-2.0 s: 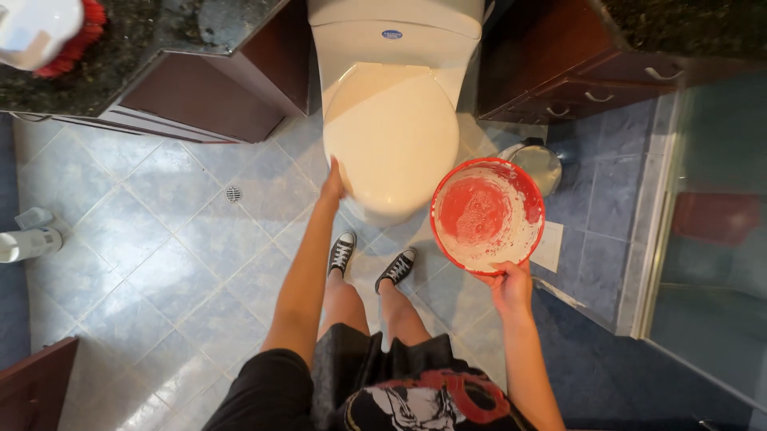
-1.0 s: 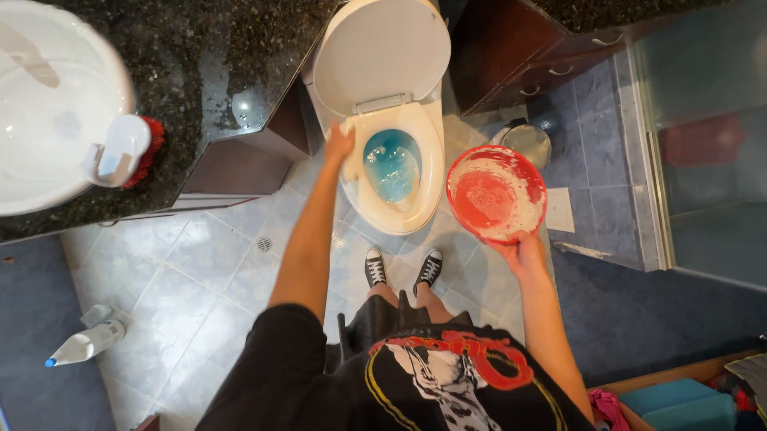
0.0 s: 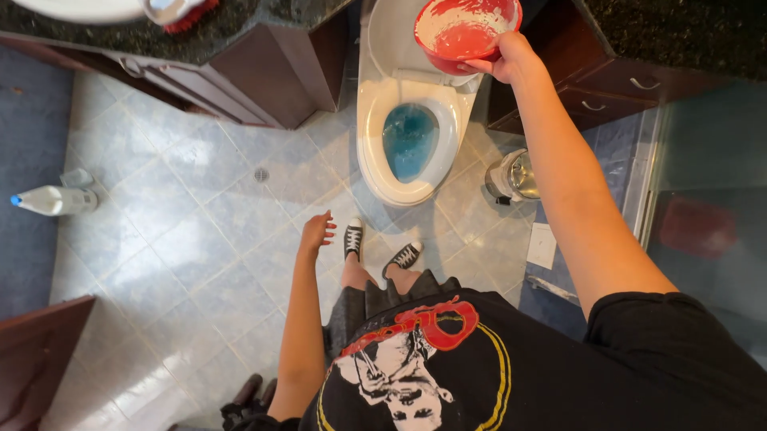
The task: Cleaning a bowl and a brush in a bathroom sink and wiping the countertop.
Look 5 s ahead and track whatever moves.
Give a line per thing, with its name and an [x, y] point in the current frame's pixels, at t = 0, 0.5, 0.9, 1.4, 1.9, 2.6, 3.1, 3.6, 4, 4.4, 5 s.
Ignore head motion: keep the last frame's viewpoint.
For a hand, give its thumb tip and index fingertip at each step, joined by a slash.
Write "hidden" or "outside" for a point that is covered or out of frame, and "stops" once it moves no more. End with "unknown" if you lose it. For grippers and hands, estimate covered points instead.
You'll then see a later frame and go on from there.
red plastic bowl with white patches: [466, 32] [476, 97] [480, 13] [461, 30] [480, 131] [445, 203] [438, 121] [416, 149] [401, 191] [368, 215] [198, 240]
left hand: [328, 210]/[334, 219] [304, 228]/[313, 235] [282, 262]/[293, 266] [272, 275]/[285, 278] [263, 285]/[276, 289] [283, 289]/[289, 295] [317, 323]/[327, 329] [329, 244]/[334, 251] [348, 224]/[351, 232] [326, 219]/[330, 225] [148, 264]/[171, 252]
right hand: [492, 42]/[485, 32] [498, 106]/[493, 101] [509, 15]/[500, 21] [486, 34]/[482, 30] [504, 157]/[500, 143] [475, 200]/[477, 191] [460, 107]/[467, 106] [452, 150]/[454, 150] [438, 199]/[439, 195] [407, 222]/[403, 202] [220, 239]/[224, 237]

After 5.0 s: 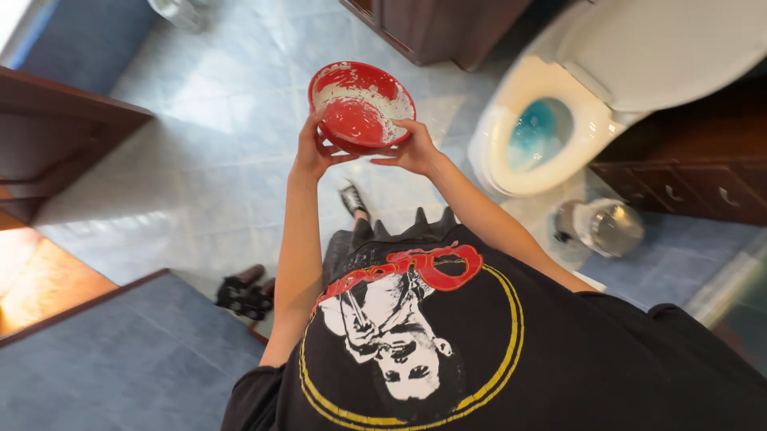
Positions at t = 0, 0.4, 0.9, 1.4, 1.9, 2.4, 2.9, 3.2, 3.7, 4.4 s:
red plastic bowl with white patches: [361, 109] outside outside outside outside outside stops
left hand: [323, 102]/[323, 106] outside/[248, 3] outside outside outside outside outside outside outside outside
right hand: [391, 119]/[383, 120] outside/[309, 9] outside outside outside outside outside outside outside outside

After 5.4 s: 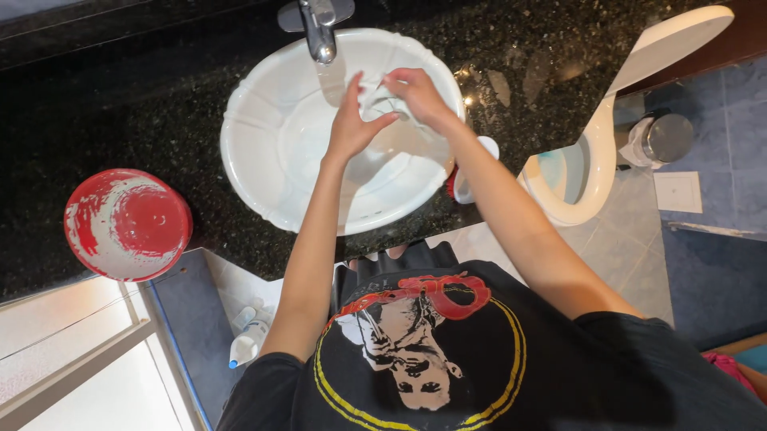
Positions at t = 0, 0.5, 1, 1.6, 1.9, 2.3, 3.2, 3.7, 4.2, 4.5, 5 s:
white cleaning cloth: [387, 102] [339, 123] [343, 151] [347, 133] [339, 119] [338, 132] [331, 124] [360, 131] [393, 138] [476, 138] [545, 117]
left hand: [394, 114]/[355, 75] [383, 155]/[350, 134] [363, 165]/[352, 169] [353, 151]/[333, 126] [341, 128]/[334, 125] [319, 141]/[306, 152] [345, 139]/[313, 114] [355, 155]/[340, 140] [375, 133]/[366, 114] [427, 116]/[409, 100] [476, 190]/[454, 182]
right hand: [385, 82]/[377, 82] [350, 102]/[350, 92] [366, 129]/[326, 123] [361, 136]/[367, 130] [344, 139]/[343, 110] [321, 132]/[338, 112] [344, 108]/[323, 97] [367, 139]/[360, 100] [404, 142]/[401, 116] [507, 123]/[501, 107] [510, 124]/[512, 126]

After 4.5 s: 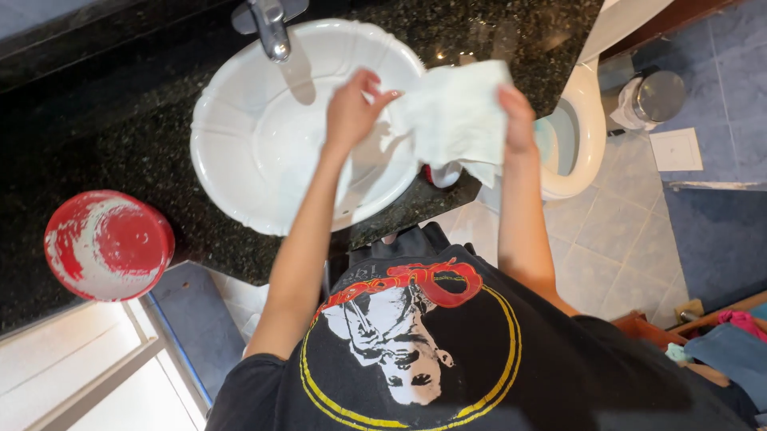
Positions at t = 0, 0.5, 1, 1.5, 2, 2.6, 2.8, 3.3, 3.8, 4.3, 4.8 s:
white scrub brush with red bristles: [442, 174] [460, 142] [462, 130] [460, 125] [457, 122] [455, 132] [451, 134] [426, 156] stops
white cleaning cloth: [458, 117] [527, 88] [496, 85] outside [478, 31] outside [333, 1] [345, 114] [344, 135] [328, 121] [331, 133]
left hand: [404, 101]/[384, 86] [465, 170]/[442, 165] [464, 175]/[441, 173] [470, 177]/[443, 174] [476, 173]/[449, 174] [478, 171]/[456, 174] [475, 172]/[449, 177] [344, 152]/[333, 165] [333, 146]/[340, 118] [333, 148]/[316, 130] [323, 130]/[336, 143]
right hand: [488, 98]/[480, 82] [493, 99]/[497, 101] [443, 93]/[487, 56] outside [443, 62]/[442, 24] [345, 2]/outside outside [358, 88]/[348, 88] [334, 95]/[326, 109] [314, 94]/[320, 75] [328, 89]/[327, 102]

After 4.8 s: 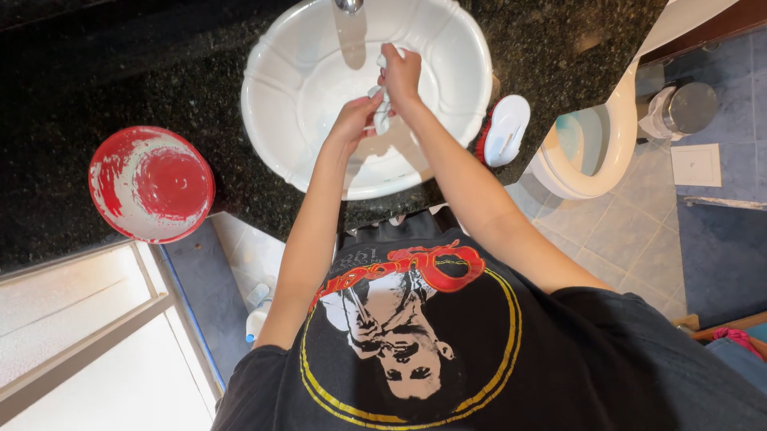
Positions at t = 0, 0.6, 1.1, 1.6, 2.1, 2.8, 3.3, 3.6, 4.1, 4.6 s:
white cleaning cloth: [385, 93] [376, 83] [371, 73] [365, 62] [359, 50] [362, 59] [388, 46] [372, 54] [353, 59] [311, 37]
left hand: [379, 89]/[387, 105] [355, 71]/[382, 81] [307, 75]/[329, 78] [317, 76]/[337, 90] [355, 75]/[371, 82] [357, 92]/[364, 91] [314, 101]/[329, 101] [322, 106]/[336, 103] [322, 107]/[336, 102] [306, 113]/[319, 109]
right hand: [389, 46]/[386, 60] [359, 82]/[362, 70] unknown

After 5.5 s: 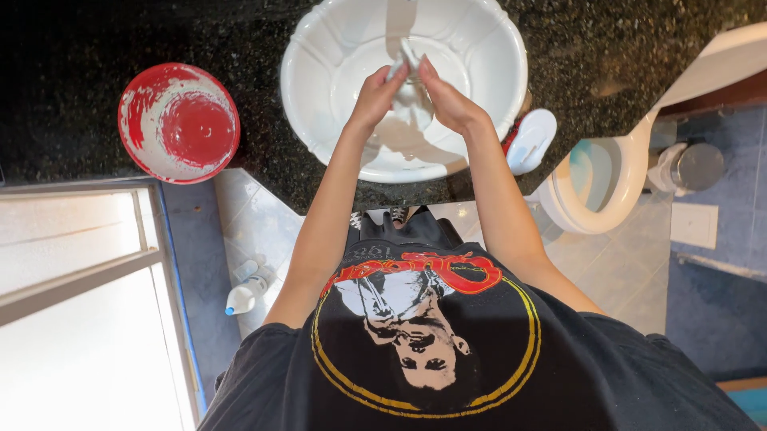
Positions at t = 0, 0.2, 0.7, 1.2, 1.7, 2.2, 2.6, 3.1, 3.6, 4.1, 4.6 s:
white scrub brush with red bristles: [530, 140] [530, 140] [530, 140] [530, 140] [582, 124] [531, 65] [511, 79] [501, 69] [518, 45] outside [430, 7]
white cleaning cloth: [406, 74] [404, 89] [435, 90] [589, 113] [647, 133] [652, 137] [534, 149] [531, 144] [559, 122] [555, 1] outside
left hand: [411, 74]/[410, 72] [398, 60]/[406, 86] [429, 100]/[400, 62] [498, 124]/[493, 121] [545, 151]/[524, 154] [462, 96]/[458, 94] [447, 100]/[438, 107] [442, 100]/[433, 107] [448, 93]/[444, 99] [452, 77]/[446, 85] [403, 93]/[398, 103]
right hand: [427, 61]/[407, 65] [409, 94]/[411, 68] [468, 68]/[455, 83] [676, 120]/[679, 102] [685, 157]/[677, 138] [689, 139]/[683, 130] [532, 150]/[529, 150] [514, 132]/[557, 136] [525, 100]/[571, 116] [519, 19]/outside outside

